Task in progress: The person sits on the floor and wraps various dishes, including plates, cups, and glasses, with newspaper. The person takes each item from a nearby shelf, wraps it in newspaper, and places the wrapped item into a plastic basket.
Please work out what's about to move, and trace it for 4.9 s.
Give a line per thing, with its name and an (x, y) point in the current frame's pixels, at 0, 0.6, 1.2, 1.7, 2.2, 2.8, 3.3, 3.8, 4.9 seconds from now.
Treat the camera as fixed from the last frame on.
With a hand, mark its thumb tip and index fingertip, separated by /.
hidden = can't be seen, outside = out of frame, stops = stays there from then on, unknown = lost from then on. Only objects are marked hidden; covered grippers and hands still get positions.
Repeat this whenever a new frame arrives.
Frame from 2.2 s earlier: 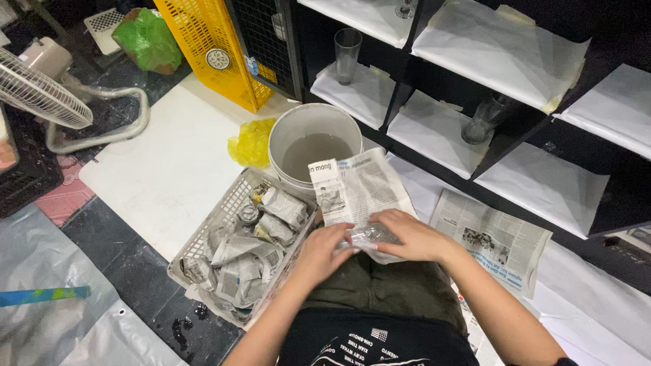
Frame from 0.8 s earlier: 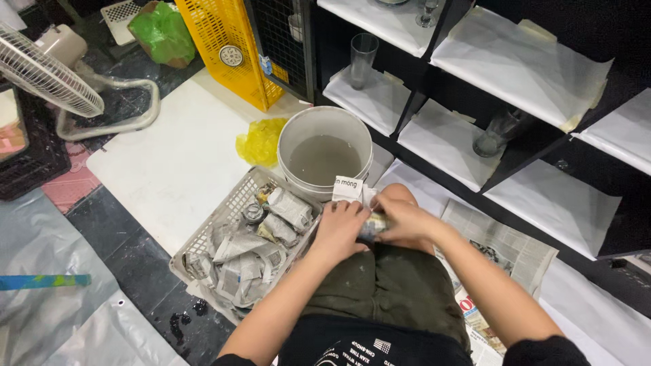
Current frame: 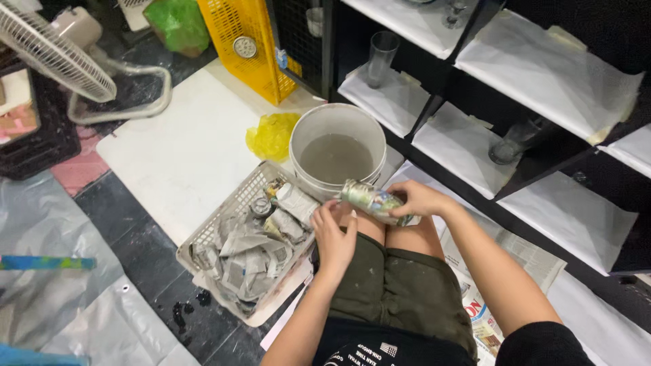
newspaper sheet with colorful print: (374, 201) (294, 204) (267, 218) (267, 221) (268, 223) (270, 227) (276, 220) stops
newspaper sheet with blue headline: (250, 249) (250, 249) (250, 249) (250, 249) (239, 258) (235, 263) (219, 252) (241, 203) (385, 227)
left hand: (354, 216)/(338, 205) (306, 214)/(306, 211) (287, 220)/(277, 230) (287, 235)/(277, 238) (263, 259)/(247, 268) (265, 265)/(263, 270) (223, 259)/(224, 255) (221, 232)/(234, 219) (337, 232)/(330, 223)
right hand: (392, 215)/(387, 197) (311, 235)/(313, 199) (304, 237)/(307, 231) (288, 243)/(282, 233) (294, 247)/(286, 242) (300, 249)/(285, 246) (301, 252)/(287, 247) (281, 194)/(266, 214) (437, 220)/(465, 199)

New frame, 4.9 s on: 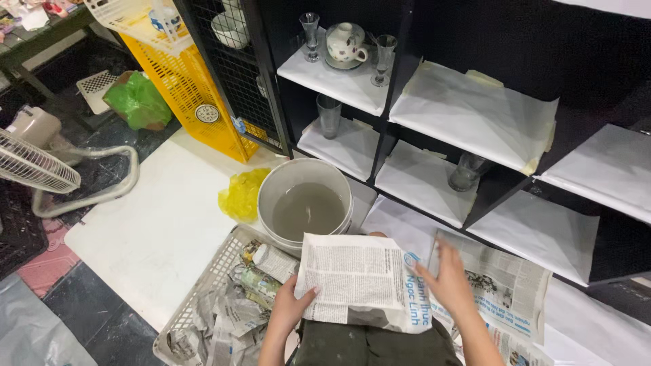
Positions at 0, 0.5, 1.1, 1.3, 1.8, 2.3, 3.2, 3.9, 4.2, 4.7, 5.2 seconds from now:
newspaper sheet with blue headline: (361, 282) (371, 291) (361, 298) (359, 299) (345, 284) (327, 276) (329, 268) (319, 270) (325, 281) (330, 291) (328, 293)
small stemmed glass: (382, 60) (382, 60) (382, 26) (331, 64) (309, 197) hidden hidden (297, 193) (297, 189) (294, 172) (320, 154)
left hand: (316, 291)/(309, 280) (326, 316)/(312, 280) (357, 335)/(366, 318) (363, 343)/(366, 319) (372, 313)/(376, 297) (381, 297)/(380, 280) (343, 292)/(308, 254) (317, 280)/(298, 258) (318, 285)/(307, 270) (312, 287)/(305, 282) (292, 272)/(287, 267)
right hand: (411, 264)/(434, 238) (370, 77)/(384, 36) (382, 32)/(385, 20) (350, 66)/(352, 65) (316, 187)/(319, 187) (323, 224)/(323, 225) (306, 207)/(315, 206) (293, 199)/(296, 197) (294, 193)/(299, 194) (296, 172)/(294, 177) (324, 148)/(313, 153)

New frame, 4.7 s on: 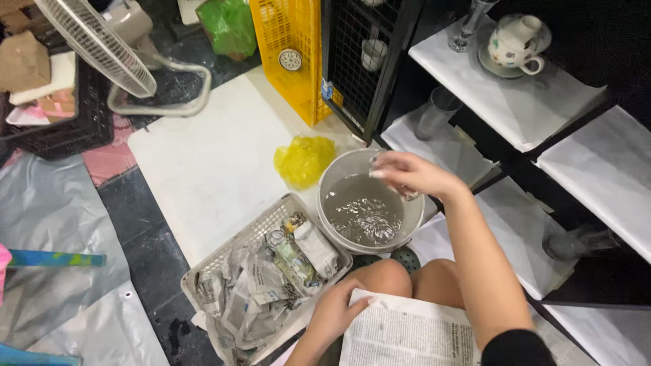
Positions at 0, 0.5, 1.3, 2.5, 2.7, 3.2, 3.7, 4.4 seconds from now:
newspaper sheet with blue headline: (409, 333) (403, 333) (413, 275) (430, 316) (428, 310) (416, 303) (415, 293) (419, 300)
small stemmed glass: (394, 177) (446, 176) (463, 268) (437, 359) (431, 358) hidden hidden hidden
left hand: (368, 302)/(360, 292) (355, 280)/(349, 271) (344, 262)/(338, 262) outside/(393, 320) outside/(405, 330) (406, 356)/(407, 335) (409, 345)/(413, 324) (402, 356)/(419, 331)
right hand: (390, 174)/(383, 177) (448, 167)/(427, 166) (458, 288)/(458, 244) outside/(445, 357) outside/(428, 351) outside/(439, 354) (437, 346)/(435, 322) (432, 347)/(427, 322)

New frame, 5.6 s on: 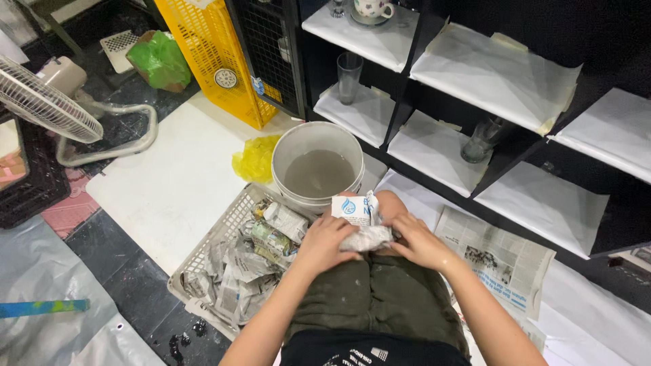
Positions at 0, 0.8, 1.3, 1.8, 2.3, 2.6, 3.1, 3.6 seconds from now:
newspaper sheet with blue headline: (362, 224) (365, 211) (356, 202) (326, 210) (320, 218) (321, 216) (307, 223) (278, 230)
left hand: (355, 256)/(355, 230) (350, 213)/(348, 201) (345, 204)/(319, 186) (330, 200)/(319, 192) (323, 205)/(326, 211) (331, 209)/(327, 203) (319, 228)/(319, 218) (288, 232)/(276, 235)
right hand: (390, 247)/(383, 224) (386, 227)/(383, 203) (379, 210)/(378, 201) (354, 237)/(360, 215) (344, 249)/(352, 214) (346, 246)/(345, 230) (335, 244)/(329, 235) (325, 221)/(325, 211)

